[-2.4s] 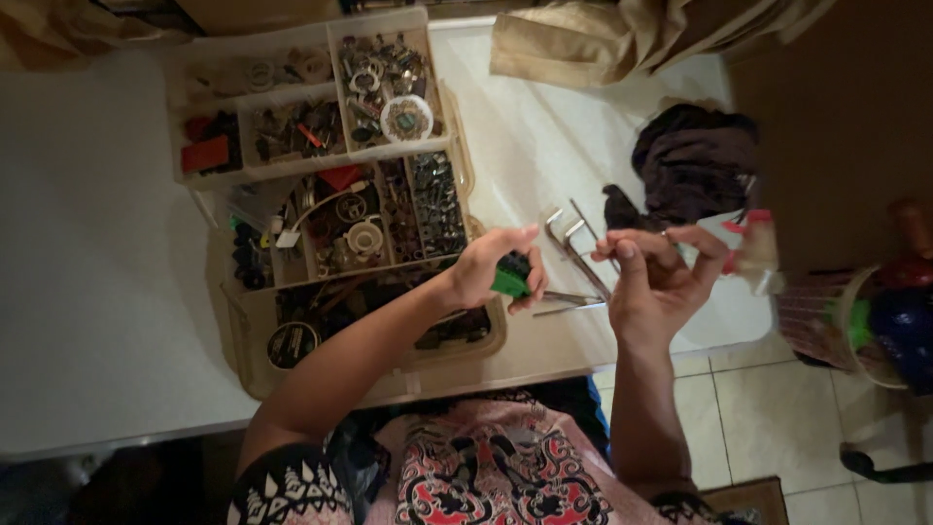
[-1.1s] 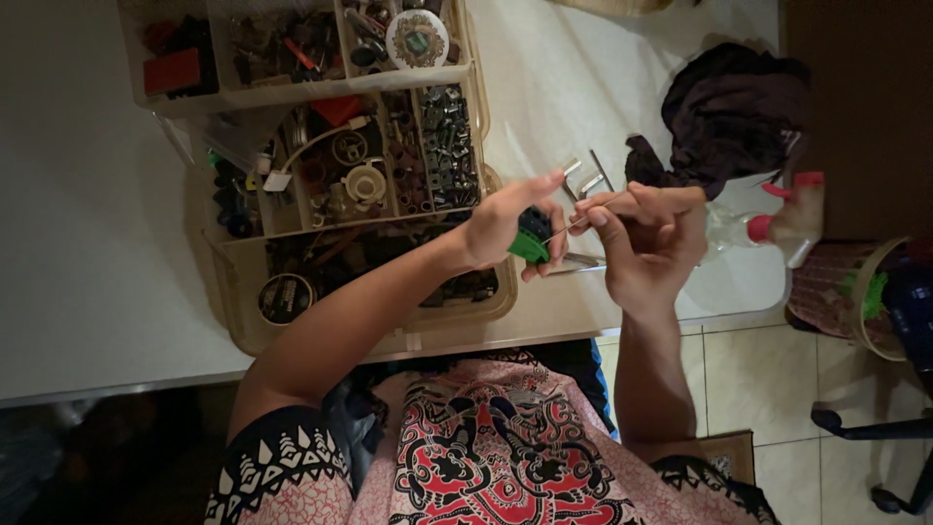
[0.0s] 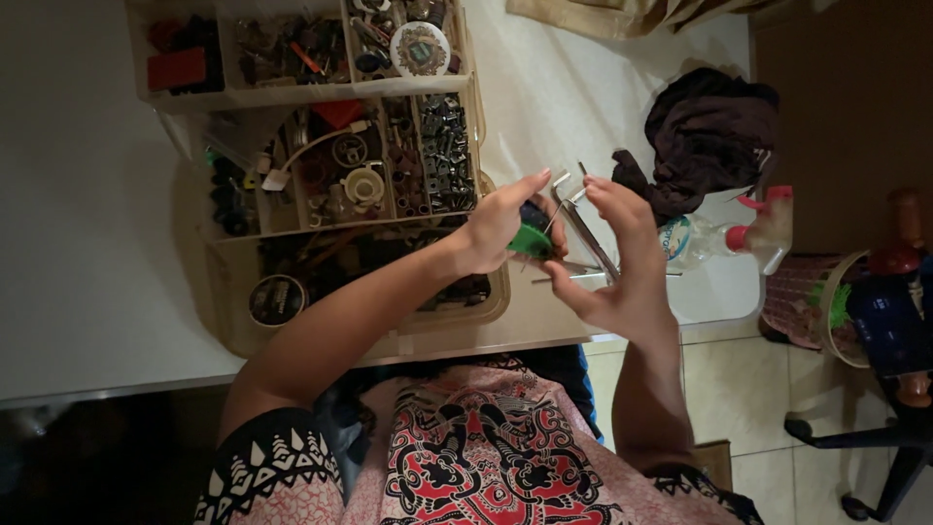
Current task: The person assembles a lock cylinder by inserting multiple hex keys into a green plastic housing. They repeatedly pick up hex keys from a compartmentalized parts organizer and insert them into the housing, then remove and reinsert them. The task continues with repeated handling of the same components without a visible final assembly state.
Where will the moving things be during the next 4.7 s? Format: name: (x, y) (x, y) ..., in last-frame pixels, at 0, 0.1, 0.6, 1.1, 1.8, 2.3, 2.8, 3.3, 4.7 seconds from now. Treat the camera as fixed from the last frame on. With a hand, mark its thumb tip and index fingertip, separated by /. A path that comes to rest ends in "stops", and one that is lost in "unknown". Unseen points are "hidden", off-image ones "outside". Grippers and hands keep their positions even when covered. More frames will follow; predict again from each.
thin small hex key: (544, 233) (543, 236) (542, 236) (532, 250) (528, 263) stops
left hand: (545, 169)/(556, 227) (543, 169)/(555, 227) (540, 165)/(554, 230) (537, 166)/(554, 215) (535, 168)/(553, 227) (538, 167)/(557, 233) (540, 165)/(555, 230) (540, 168)/(554, 229) (538, 189)/(563, 215)
right hand: (553, 264)/(591, 193) (547, 266)/(580, 199) (543, 255)/(576, 208) (538, 255)/(575, 216) (535, 261)/(580, 228) (541, 257)/(563, 234) (546, 257)/(567, 229) (546, 261)/(565, 228) (620, 240)/(645, 220)

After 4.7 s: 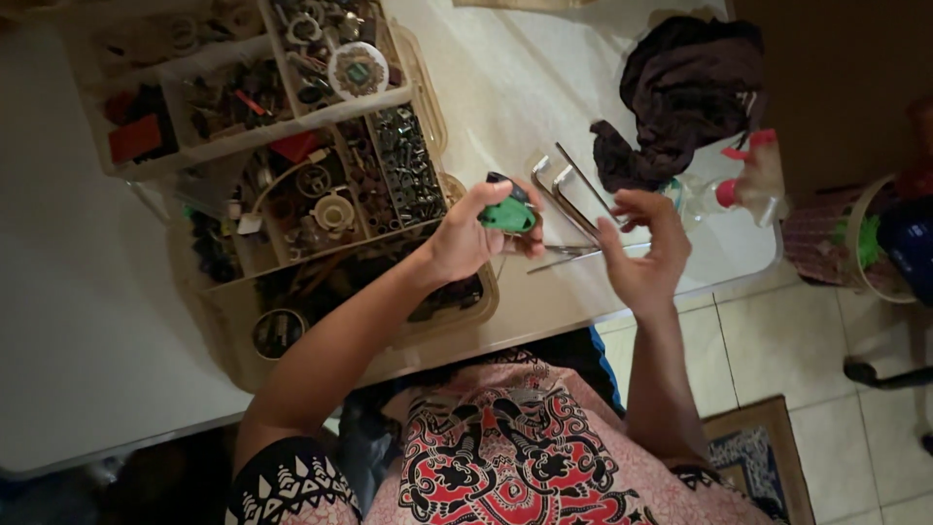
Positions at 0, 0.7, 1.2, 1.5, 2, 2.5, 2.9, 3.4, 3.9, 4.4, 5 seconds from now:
green and black hex key holder: (507, 209) (505, 215) (507, 218) (510, 220) (509, 220) (509, 219) (514, 218) (504, 241) stops
thin small hex key: (504, 258) (503, 263) (505, 266) (508, 267) (507, 267) (508, 264) (510, 264) (478, 279) (444, 294) (451, 289) (451, 290)
slim silver hex key: (561, 262) (561, 262) (561, 262) (563, 269) (563, 266) (563, 273) (568, 268) (592, 259) (632, 244) (587, 228) (577, 229)
left hand: (502, 183)/(535, 204) (496, 189)/(529, 211) (498, 190)/(530, 215) (502, 191)/(534, 217) (502, 190)/(533, 218) (502, 188)/(534, 216) (506, 186)/(539, 215) (505, 224)/(539, 254) (506, 223)/(536, 271) (509, 216)/(540, 270) (515, 218)/(538, 271)
right hand: (601, 220)/(621, 195) (621, 274)/(637, 256) (620, 280)/(614, 258) (608, 274)/(609, 253) (596, 284)/(601, 269) (607, 291)/(600, 279) (608, 287)/(605, 275) (667, 244)/(680, 237) (696, 229)/(728, 220) (666, 210)/(685, 209) (657, 209)/(673, 211)

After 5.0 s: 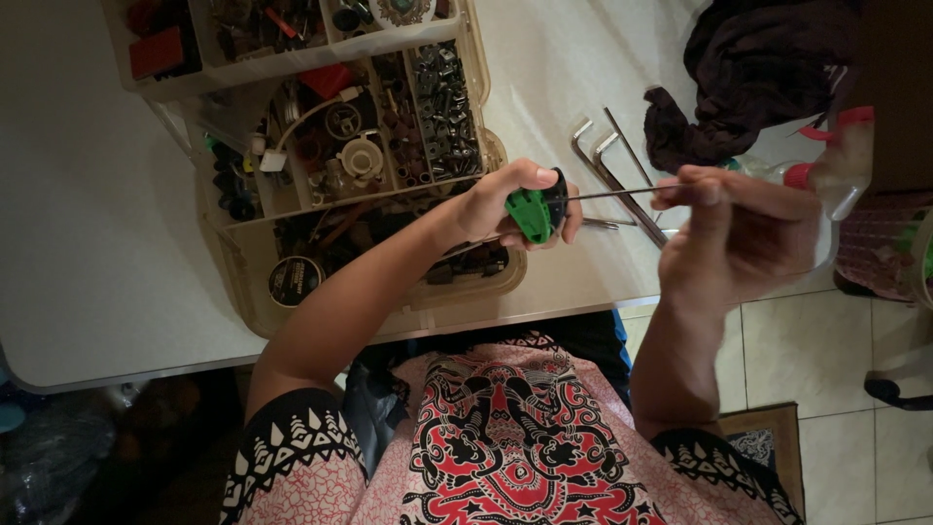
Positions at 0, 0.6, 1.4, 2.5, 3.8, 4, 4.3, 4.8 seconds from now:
green and black hex key holder: (536, 207) (539, 203) (549, 198) (545, 213) (545, 211) (548, 209) (550, 205) (558, 196)
slim silver hex key: (620, 193) (627, 193) (580, 191) hidden (633, 193) (635, 192) (606, 194) (520, 230)
left hand: (550, 174)/(566, 236) (550, 169)/(564, 232) (550, 152)/(574, 201) (549, 184)/(566, 222) (563, 173)/(620, 196) (564, 168)/(619, 189) (567, 161)/(624, 179) (562, 147)/(624, 160)
right hand: (718, 178)/(736, 181) (714, 181)/(736, 185) (577, 198)/(582, 177) (580, 206)/(581, 177) (733, 168)/(741, 169) (727, 171)/(739, 170) (682, 174)/(688, 171) (588, 209)/(598, 179)

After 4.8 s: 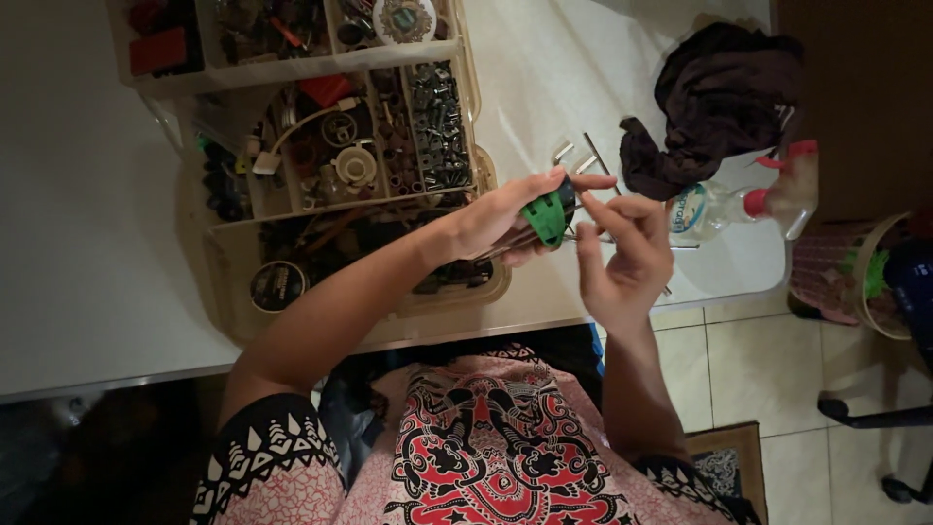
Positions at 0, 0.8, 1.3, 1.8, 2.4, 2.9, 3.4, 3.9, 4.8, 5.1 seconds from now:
green and black hex key holder: (550, 213) (549, 208) (535, 204) (528, 207) (524, 210) (518, 213) (509, 218) (512, 224) (589, 217) (590, 213)
slim silver hex key: (513, 244) (516, 243) (493, 244) (490, 246) (483, 250) (479, 253) (474, 261) hidden hidden hidden
shiny slender hex key: (682, 246) (682, 246) (682, 246) (682, 246) (682, 246) (658, 253) (668, 269) (667, 281) (674, 303) (687, 294)
left hand: (555, 167)/(610, 182) (557, 163)/(613, 175) (538, 160)/(595, 178) (531, 164)/(587, 204) (526, 166)/(576, 214) (518, 169)/(567, 220) (500, 176)/(550, 225) (503, 177)/(554, 225) (586, 183)/(617, 180) (596, 170)/(633, 188)
right hand: (577, 226)/(587, 198) (555, 241)/(577, 218) (657, 239)/(681, 218) (602, 269)/(606, 255) (627, 252)/(634, 248) (672, 268)/(671, 251) (707, 298)/(726, 279) (691, 316)/(704, 290) (686, 310)/(687, 301) (700, 305)/(701, 293)

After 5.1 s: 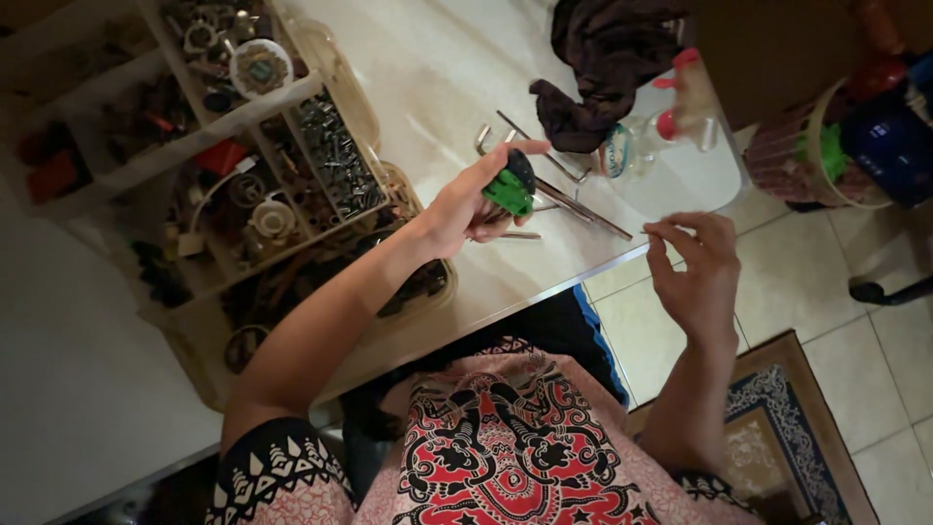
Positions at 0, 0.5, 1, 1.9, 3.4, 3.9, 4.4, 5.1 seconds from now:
shiny slender hex key: (641, 235) (581, 206) (567, 194) (543, 185) hidden hidden (524, 187) (517, 191)
left hand: (497, 143)/(549, 148) (513, 176)/(549, 162) (512, 182)/(549, 163) (524, 195)/(550, 175) (487, 152)/(541, 154) (499, 156)/(543, 152) (502, 183)/(537, 156) (497, 182)/(528, 161)
right hand: (658, 242)/(654, 229) (609, 219)/(619, 211) (610, 191)/(609, 190) (549, 202)/(561, 158) (559, 250)/(579, 216) (555, 245)/(575, 220) (538, 207)/(553, 174) (519, 205)/(526, 186)

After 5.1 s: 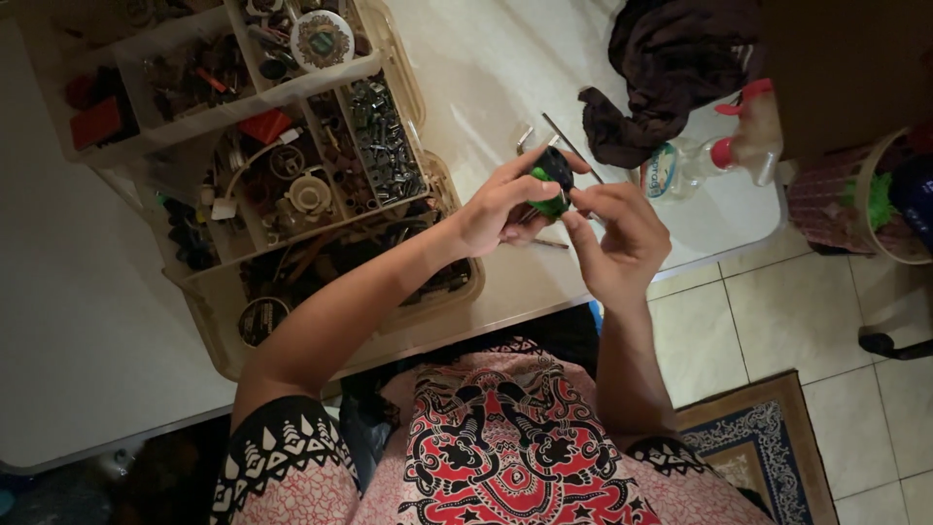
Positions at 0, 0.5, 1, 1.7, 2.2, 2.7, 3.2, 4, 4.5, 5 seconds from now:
green and black hex key holder: (550, 184) (552, 184) (553, 189) (536, 174) (523, 175) stops
shiny slender hex key: (564, 200) (571, 194) (570, 197) (554, 180) (539, 180) stops
medium steel hex key: hidden hidden hidden hidden (562, 219) (562, 219) (562, 219) (566, 218) (593, 211) (595, 193)
large long steel hex key: (590, 229) (590, 229) (590, 229) (590, 229) (590, 229) (578, 209) stops
left hand: (549, 189)/(581, 171) (553, 191)/(580, 172) (547, 186)/(584, 174) (528, 174)/(567, 154) (516, 173)/(553, 156) (517, 174)/(553, 157) stops
right hand: (566, 215)/(577, 197) (580, 202)/(584, 201) (579, 206)/(587, 197) (651, 198)/(659, 183) (601, 237)/(613, 217) (592, 246)/(600, 228) (584, 252)/(591, 236) (606, 216)/(613, 214) (628, 212)/(634, 210) (629, 210)/(642, 207)

